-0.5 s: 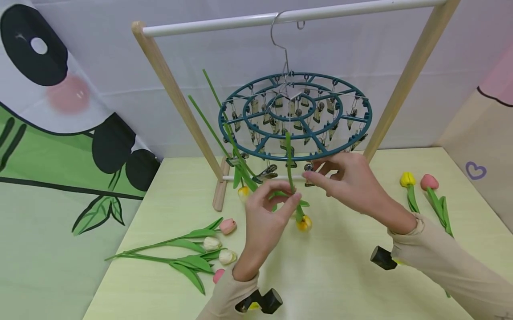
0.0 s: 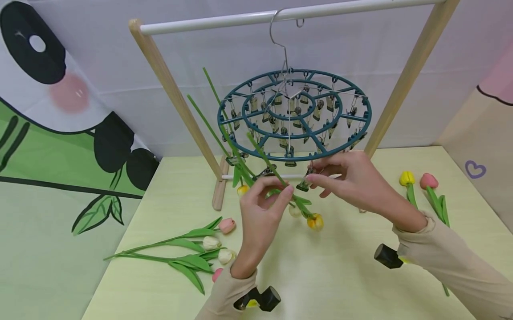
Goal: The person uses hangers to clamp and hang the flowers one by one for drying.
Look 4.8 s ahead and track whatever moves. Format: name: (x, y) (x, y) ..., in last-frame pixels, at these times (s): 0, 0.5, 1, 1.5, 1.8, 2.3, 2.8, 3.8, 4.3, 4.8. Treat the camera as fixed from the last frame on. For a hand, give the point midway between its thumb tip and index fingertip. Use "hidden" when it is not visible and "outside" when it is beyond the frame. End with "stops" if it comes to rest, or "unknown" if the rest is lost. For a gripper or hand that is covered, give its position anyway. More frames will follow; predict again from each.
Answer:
yellow-orange tulip: (285, 187) (282, 186) (284, 187) (281, 185) (280, 185) (281, 185) (277, 182) (260, 176) stops
left hand: (282, 186) (277, 185) (279, 185) (277, 185) (276, 185) (275, 185) (273, 197) (300, 183) (301, 175) (298, 177)
right hand: (300, 176) (300, 179) (303, 179) (297, 180) (296, 181) (297, 183) (292, 183) (292, 200) (325, 189) (354, 177)

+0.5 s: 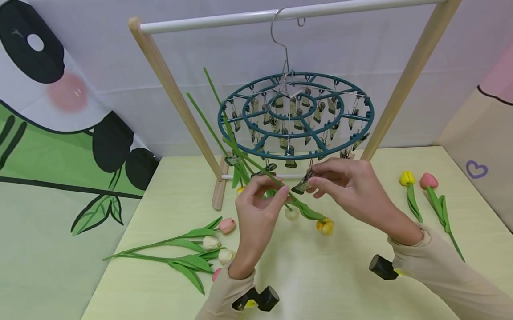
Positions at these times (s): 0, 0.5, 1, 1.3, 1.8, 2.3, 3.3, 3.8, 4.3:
yellow-orange tulip: (283, 187) (285, 187) (282, 185) (281, 186) (282, 185) (278, 182) (261, 177) stops
left hand: (278, 186) (280, 186) (278, 185) (277, 185) (276, 186) (274, 197) (301, 183) (302, 176) (299, 177)
right hand: (301, 179) (304, 180) (298, 181) (296, 182) (298, 183) (293, 184) (294, 201) (327, 190) (355, 177)

